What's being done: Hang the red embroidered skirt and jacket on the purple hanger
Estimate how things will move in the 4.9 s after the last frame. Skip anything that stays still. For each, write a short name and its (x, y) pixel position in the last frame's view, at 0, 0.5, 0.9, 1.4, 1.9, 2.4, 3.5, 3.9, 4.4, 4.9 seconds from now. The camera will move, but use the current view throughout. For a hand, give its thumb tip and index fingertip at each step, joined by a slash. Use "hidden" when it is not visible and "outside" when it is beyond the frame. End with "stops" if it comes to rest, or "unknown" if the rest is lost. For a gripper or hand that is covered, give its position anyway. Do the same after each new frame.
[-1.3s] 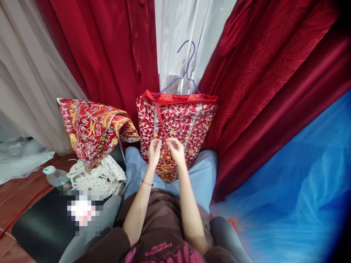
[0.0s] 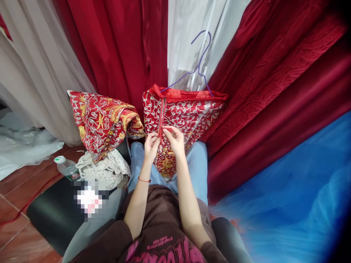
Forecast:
left hand: (161, 137)/(157, 136) (160, 137)/(157, 134) (159, 136)/(158, 133) (161, 136)/(159, 133) (147, 135)/(146, 131) (118, 90)/(120, 86) (160, 83)/(159, 88) (160, 90)/(153, 89) (147, 71)/(148, 78) (156, 82)/(151, 84)
right hand: (164, 130)/(163, 128) (160, 129)/(164, 127) (166, 135)/(165, 133) (161, 137)/(158, 133) (181, 136)/(180, 135) (214, 122)/(212, 121) (177, 91)/(175, 95) (221, 102)/(220, 99) (220, 84)/(218, 90) (200, 87)/(200, 92)

